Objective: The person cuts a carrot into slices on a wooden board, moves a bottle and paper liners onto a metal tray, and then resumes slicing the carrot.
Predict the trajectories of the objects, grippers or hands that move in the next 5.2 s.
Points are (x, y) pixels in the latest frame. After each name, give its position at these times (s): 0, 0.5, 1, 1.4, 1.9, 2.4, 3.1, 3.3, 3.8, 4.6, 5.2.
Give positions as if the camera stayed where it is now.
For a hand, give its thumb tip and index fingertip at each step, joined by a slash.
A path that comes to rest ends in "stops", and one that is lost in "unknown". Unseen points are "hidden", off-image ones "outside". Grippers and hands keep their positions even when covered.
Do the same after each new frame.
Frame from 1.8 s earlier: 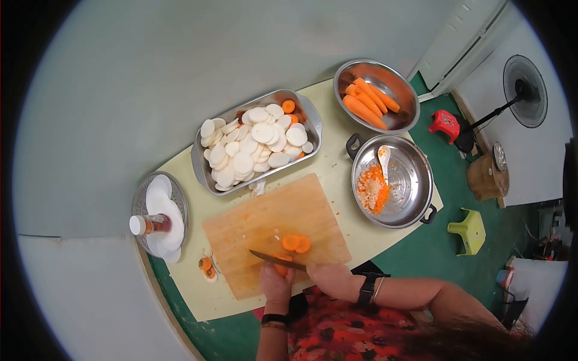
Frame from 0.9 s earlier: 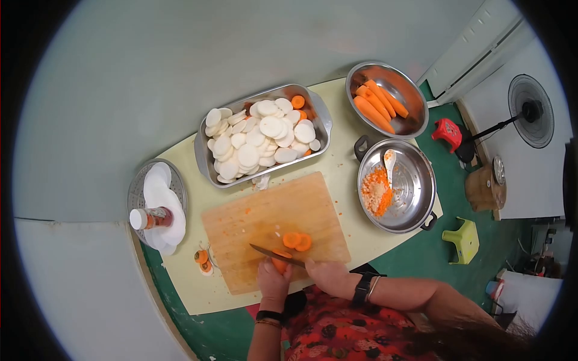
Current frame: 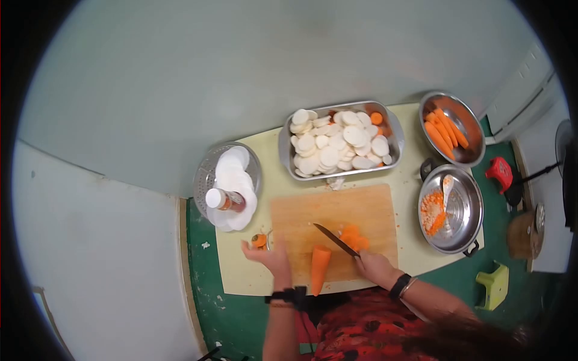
black kitchen knife: (342, 245) (297, 244) (283, 233) (280, 228) (287, 225) (291, 223) (293, 227) (310, 235) (356, 254) (337, 252) (333, 253)
large carrot with cut end: (319, 267) (319, 267) (296, 268) (302, 267) (309, 267) (313, 266) (306, 261) (309, 259) (310, 251) (320, 256) (319, 258)
white-capped bottle: (227, 200) (221, 203) (222, 203) (214, 192) (208, 179) (207, 177) (212, 178) stops
left hand: (279, 233)/(246, 239) (237, 198)/(214, 199) (234, 198)/(214, 196) (225, 190)/(206, 188) (216, 176)/(200, 173) (217, 176)/(195, 174) (292, 255)/(271, 248) (313, 264)/(292, 254) (328, 263)/(313, 254) (342, 264)/(327, 251) (344, 263)/(330, 246)
right hand: (356, 261)/(361, 260) (303, 275)/(313, 248) (273, 271)/(292, 241) (275, 268)/(292, 240) (281, 265)/(299, 237) (287, 265)/(305, 237) (292, 262)/(307, 232) (314, 265)/(322, 242) (368, 270)/(370, 266) (362, 272)/(363, 268) (358, 273)/(358, 270)

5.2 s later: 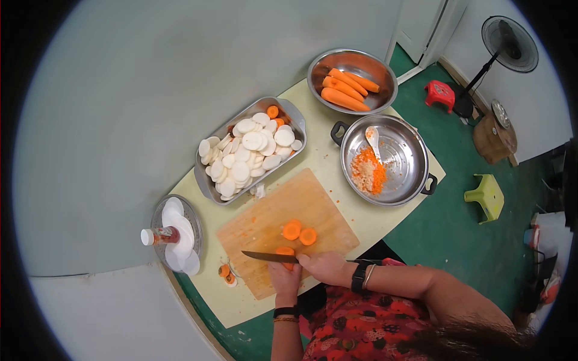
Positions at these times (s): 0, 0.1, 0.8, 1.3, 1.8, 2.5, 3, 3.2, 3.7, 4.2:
black kitchen knife: (276, 258) (277, 258) (282, 256) (279, 255) (274, 251) (276, 250) (304, 245) (312, 235) (326, 215) (333, 212)
large carrot with cut end: (286, 261) (287, 260) (285, 260) (286, 259) (286, 260) (286, 260) (281, 261) (270, 259) hidden hidden
left hand: (300, 260)/(278, 251) (300, 260)/(278, 251) (299, 259)/(280, 251) (298, 261)/(280, 255) (298, 259)/(279, 256) (299, 260)/(278, 255) (292, 259)/(272, 256) (283, 257)/(258, 253) (287, 241)/(277, 217) (297, 235)/(291, 211)
right hand: (310, 266)/(309, 262) (310, 265)/(309, 262) (314, 265)/(313, 261) (309, 262)/(309, 258) (302, 259)/(302, 255) (301, 255)/(301, 252) (327, 252)/(332, 247) (334, 242)/(340, 239) (342, 227)/(348, 224) (345, 224)/(350, 221)

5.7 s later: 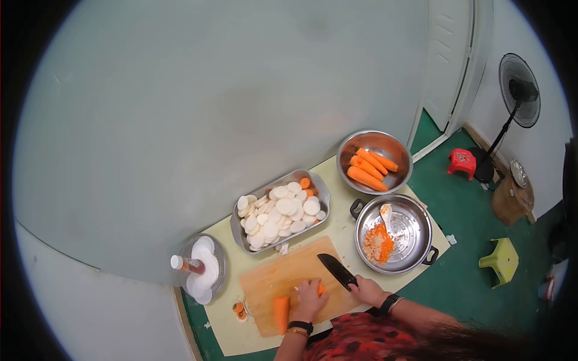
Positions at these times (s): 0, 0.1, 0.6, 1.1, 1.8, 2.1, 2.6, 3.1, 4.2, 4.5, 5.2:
black kitchen knife: (340, 273) (341, 273) (341, 273) (341, 272) (342, 273) (341, 273) (330, 274) (320, 280) (297, 299) (300, 300) (307, 301)
large carrot with cut end: (282, 313) (282, 313) (282, 313) (282, 313) (282, 313) (282, 313) (282, 313) (287, 308) (303, 306) stops
bunch of carrot slices: (319, 288) (320, 289) (320, 289) (316, 288) (289, 256) (271, 195) stops
left hand: (326, 295)/(319, 281) (329, 297)/(319, 280) (325, 299)/(321, 282) (326, 296)/(322, 285) (287, 239)/(287, 239) (264, 225)/(257, 228) (281, 307)/(259, 300) (295, 312)/(278, 304) (309, 307)/(296, 300) stops
right hand: (349, 286)/(356, 284) (350, 286)/(356, 283) (350, 285)/(357, 282) (349, 287)/(357, 283) (350, 286)/(356, 283) (350, 286)/(357, 283) (343, 285)/(348, 282) (336, 289)/(337, 286) (317, 309)/(322, 304) (320, 309)/(325, 306) (331, 310)/(333, 308)

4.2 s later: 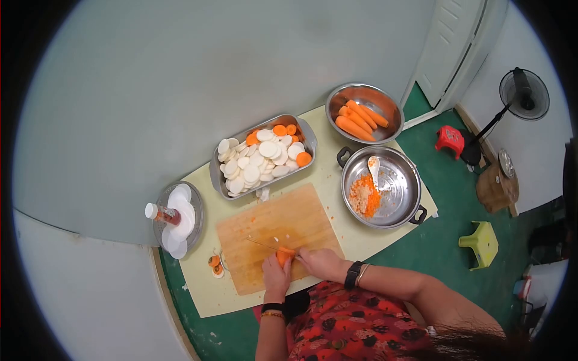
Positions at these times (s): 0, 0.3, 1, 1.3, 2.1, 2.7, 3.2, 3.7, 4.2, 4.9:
black kitchen knife: (277, 249) (281, 250) (288, 252) (288, 252) (282, 248) (292, 251) (286, 247) (277, 248) stops
right hand: (299, 261)/(304, 256) (302, 261)/(308, 258) (315, 263)/(316, 261) (314, 263)/(314, 261) (305, 259)/(305, 255) (316, 263)/(317, 260) (306, 257)/(307, 254) (306, 263)/(306, 259) stops

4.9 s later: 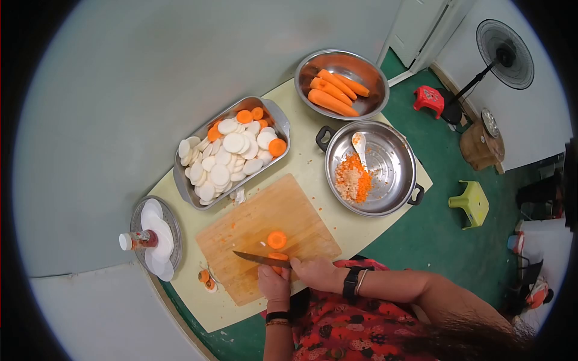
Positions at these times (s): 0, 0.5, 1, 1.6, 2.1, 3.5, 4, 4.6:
black kitchen knife: (268, 261) (272, 260) (270, 258) (268, 255) (282, 249) (272, 262) (266, 256) (271, 252)

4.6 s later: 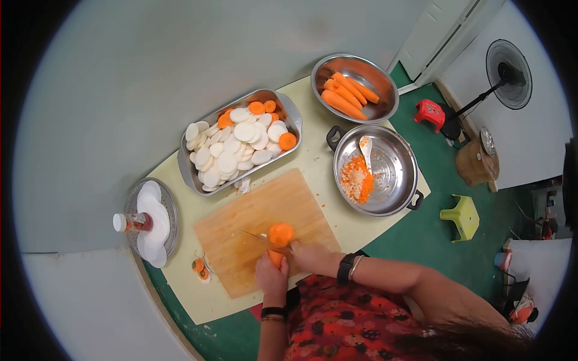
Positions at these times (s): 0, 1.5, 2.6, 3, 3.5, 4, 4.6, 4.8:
black kitchen knife: (273, 244) (267, 255) (267, 253) (272, 254) (266, 250) (264, 248) (282, 220) (303, 209)
left hand: (285, 259)/(266, 251) (280, 265)/(267, 259) (283, 263)/(265, 254) (283, 263)/(265, 255) (282, 264)/(264, 254) (282, 262)/(263, 255) (283, 262)/(263, 255) (280, 256)/(255, 246)
right hand: (297, 254)/(298, 250) (299, 269)/(298, 263) (293, 265)/(294, 261) (296, 270)/(302, 265) (291, 265)/(293, 264) (288, 260)/(291, 259) (302, 234)/(306, 233) (315, 223)/(318, 225)

